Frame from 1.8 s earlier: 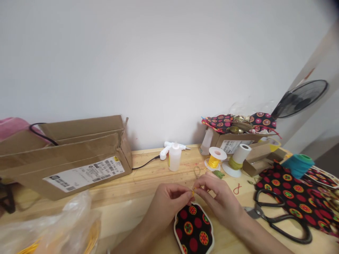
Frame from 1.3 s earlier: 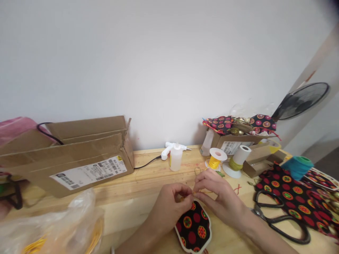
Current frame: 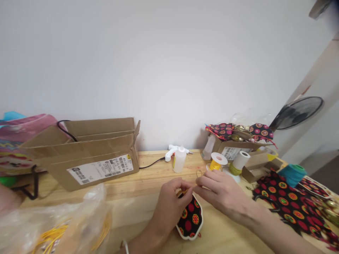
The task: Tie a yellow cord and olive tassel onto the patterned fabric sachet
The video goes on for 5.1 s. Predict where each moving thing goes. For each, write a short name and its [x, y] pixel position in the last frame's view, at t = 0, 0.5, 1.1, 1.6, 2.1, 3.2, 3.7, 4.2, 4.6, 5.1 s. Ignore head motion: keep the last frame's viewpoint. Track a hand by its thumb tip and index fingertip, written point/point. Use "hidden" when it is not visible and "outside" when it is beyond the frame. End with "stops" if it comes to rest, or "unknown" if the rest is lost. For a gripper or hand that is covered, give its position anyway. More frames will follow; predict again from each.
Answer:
black patterned fabric sachet: [190, 217] [192, 218] [198, 223] [202, 222] [199, 221] [197, 219] [199, 219] [199, 220] stops
yellow cord: [194, 188] [204, 197] [203, 194] [202, 193] [201, 194] [200, 196] [202, 195] [202, 195] [201, 193] [200, 192]
left hand: [192, 187]/[195, 194] [198, 195]/[201, 201] [200, 197]/[205, 197] [203, 191]/[205, 195] [201, 196]/[202, 198] [201, 197]/[201, 200] [203, 195]/[204, 198] [203, 194]/[201, 198] [202, 192]/[200, 197] [202, 190]/[201, 194]
right hand: [197, 190]/[198, 194] [199, 191]/[201, 195] [202, 188]/[204, 195] [208, 190]/[206, 198] [204, 191]/[204, 196] [203, 195]/[201, 196] [204, 195]/[203, 195] [202, 194]/[202, 195] [204, 193]/[203, 194] [207, 193]/[202, 191]

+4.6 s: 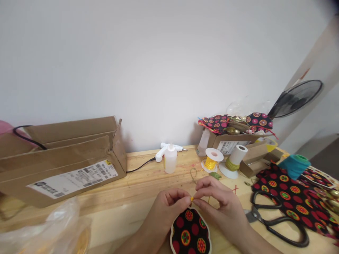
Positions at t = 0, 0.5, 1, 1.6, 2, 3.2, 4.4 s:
yellow cord: [192, 200] [192, 198] [193, 198] [194, 198] [194, 195] stops

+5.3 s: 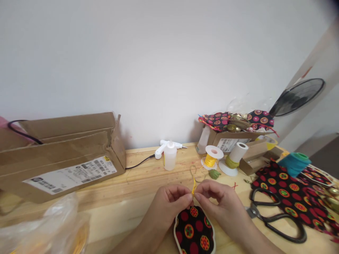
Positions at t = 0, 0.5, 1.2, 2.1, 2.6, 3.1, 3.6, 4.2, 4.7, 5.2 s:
yellow cord: [193, 190] [194, 192] [193, 192] [193, 196] [194, 198] [194, 195] [193, 197] stops

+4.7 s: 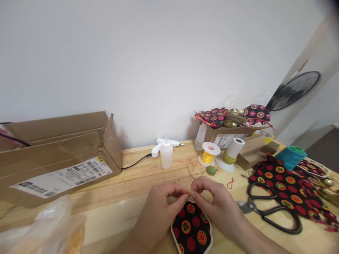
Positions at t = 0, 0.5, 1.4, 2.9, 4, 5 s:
left hand: [187, 194]/[192, 200] [184, 196]/[190, 202] [187, 194]/[191, 199] [189, 195]/[188, 199] [186, 190]/[184, 195] [187, 192]/[181, 198]

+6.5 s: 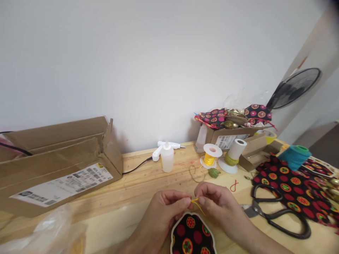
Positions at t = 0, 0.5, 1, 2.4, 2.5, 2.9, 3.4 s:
black patterned fabric sachet: [192, 236] [189, 234] [190, 237] [192, 233] [192, 231] [195, 225] [189, 218]
yellow cord: [194, 202] [189, 197] [192, 199] [195, 201] [193, 198] [191, 187] [174, 182]
left hand: [192, 200]/[192, 203] [186, 193]/[187, 191] [191, 196]/[192, 215] [193, 201]/[193, 224] [188, 194]/[195, 210] [191, 201]/[189, 188] [180, 186]/[175, 176]
right hand: [197, 198]/[198, 204] [194, 195]/[197, 201] [195, 193]/[194, 203] [194, 192]/[201, 207] [193, 191]/[198, 204] [211, 172]/[195, 177] [185, 227]/[180, 211]

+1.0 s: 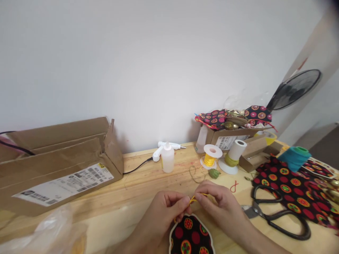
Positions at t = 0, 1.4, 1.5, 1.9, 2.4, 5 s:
black patterned fabric sachet: [191, 238] [192, 233] [193, 231] [195, 225] [189, 218] outside
yellow cord: [192, 200] [196, 201] [194, 198] [191, 187] [175, 182] [170, 210]
left hand: [191, 197]/[192, 215] [194, 202]/[193, 225] [188, 194]/[195, 210] [191, 202]/[190, 188] [181, 186]/[175, 177] [185, 233]/[193, 217]
right hand: [195, 194]/[194, 204] [194, 193]/[201, 207] [193, 191]/[199, 205] [211, 173]/[195, 178] [185, 227]/[180, 212] outside/[178, 200]

